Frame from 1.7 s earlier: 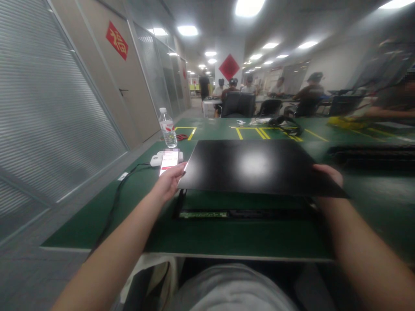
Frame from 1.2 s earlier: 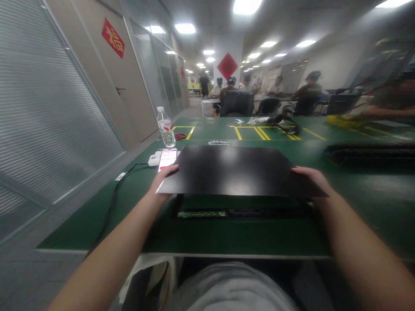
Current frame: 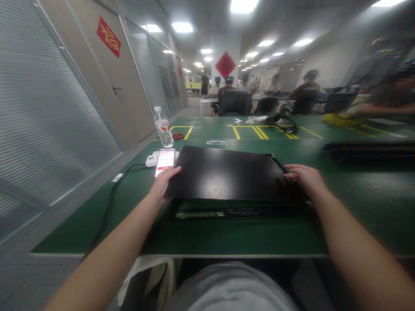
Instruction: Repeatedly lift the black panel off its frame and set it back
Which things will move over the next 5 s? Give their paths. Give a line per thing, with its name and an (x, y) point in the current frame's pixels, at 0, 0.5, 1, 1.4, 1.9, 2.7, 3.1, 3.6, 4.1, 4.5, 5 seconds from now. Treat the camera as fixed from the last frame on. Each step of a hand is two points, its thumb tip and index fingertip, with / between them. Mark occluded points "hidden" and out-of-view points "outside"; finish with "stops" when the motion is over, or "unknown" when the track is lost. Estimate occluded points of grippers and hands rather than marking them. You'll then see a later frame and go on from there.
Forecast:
left hand: (183, 170)/(184, 166) (186, 172)/(187, 168) (188, 174)/(188, 170) (189, 175)/(190, 171) (191, 174)/(192, 170) (191, 175)/(193, 172) (190, 175)/(190, 172) (186, 176)/(192, 168) (187, 178)/(190, 170) stops

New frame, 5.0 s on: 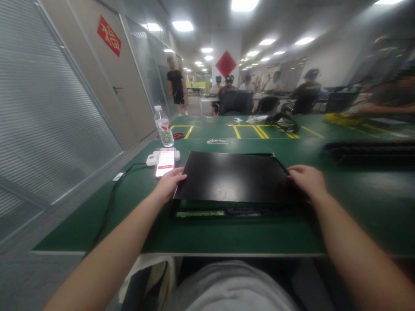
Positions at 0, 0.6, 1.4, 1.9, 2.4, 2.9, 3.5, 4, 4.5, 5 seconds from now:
left hand: (188, 177)/(189, 169) (188, 177)/(190, 168) (188, 177)/(189, 168) (187, 176)/(188, 168) (188, 176)/(187, 168) (188, 177)/(188, 168) (190, 174)/(187, 168) (190, 180)/(189, 174) (190, 182)/(188, 178) (189, 182)/(190, 180)

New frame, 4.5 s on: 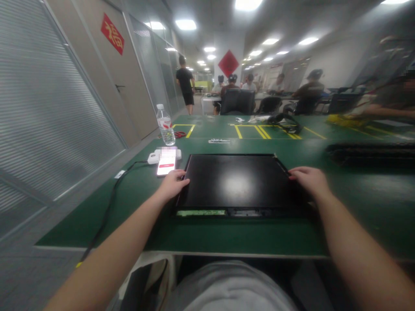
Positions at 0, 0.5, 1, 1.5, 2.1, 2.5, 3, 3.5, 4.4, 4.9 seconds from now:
left hand: (191, 181)/(190, 177) (190, 181)/(191, 179) (190, 181)/(190, 178) (190, 181)/(189, 177) (191, 181)/(189, 177) (198, 202)/(205, 184) (198, 207)/(208, 194) (200, 201)/(207, 192) (184, 181)/(185, 182) (186, 172)/(185, 166)

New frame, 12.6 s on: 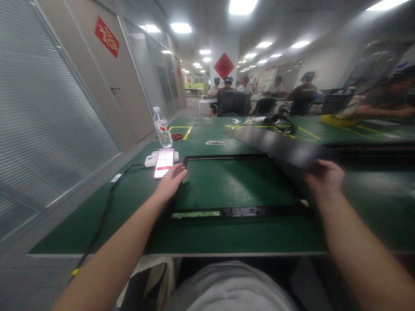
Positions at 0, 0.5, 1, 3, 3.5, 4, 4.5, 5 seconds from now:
flat black panel: (282, 148) (253, 162) (234, 166) (231, 171) (232, 171) (232, 172) stops
left hand: (187, 171)/(185, 166) (177, 165)/(183, 163) (173, 166)/(174, 160) (180, 173)/(178, 166) (181, 174)/(178, 166) (182, 176)/(179, 169) (183, 171)/(181, 172) (185, 172)/(187, 170)
right hand: (318, 162)/(323, 158) (310, 162)/(311, 157) (286, 165)/(279, 164) (291, 164)/(290, 163) (292, 163)/(291, 164) (291, 168)/(289, 166) (290, 171)/(287, 168) (290, 172)/(287, 168)

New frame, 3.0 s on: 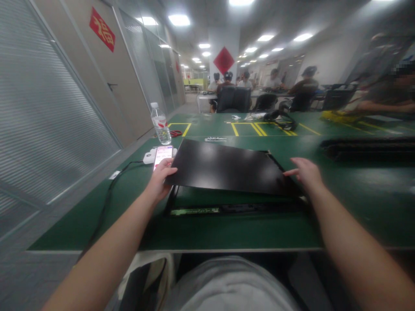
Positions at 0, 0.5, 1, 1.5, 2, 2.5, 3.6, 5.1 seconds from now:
left hand: (178, 170)/(176, 163) (179, 170)/(176, 162) (180, 173)/(177, 166) (181, 168)/(179, 169) (184, 169)/(186, 167) (185, 170)/(185, 168) (186, 172)/(185, 167) (185, 174)/(188, 166)
right hand: (291, 161)/(290, 159) (291, 159)/(291, 160) (290, 164)/(289, 162) (289, 168)/(287, 164) (290, 168)/(286, 165) (288, 169)/(285, 166) stops

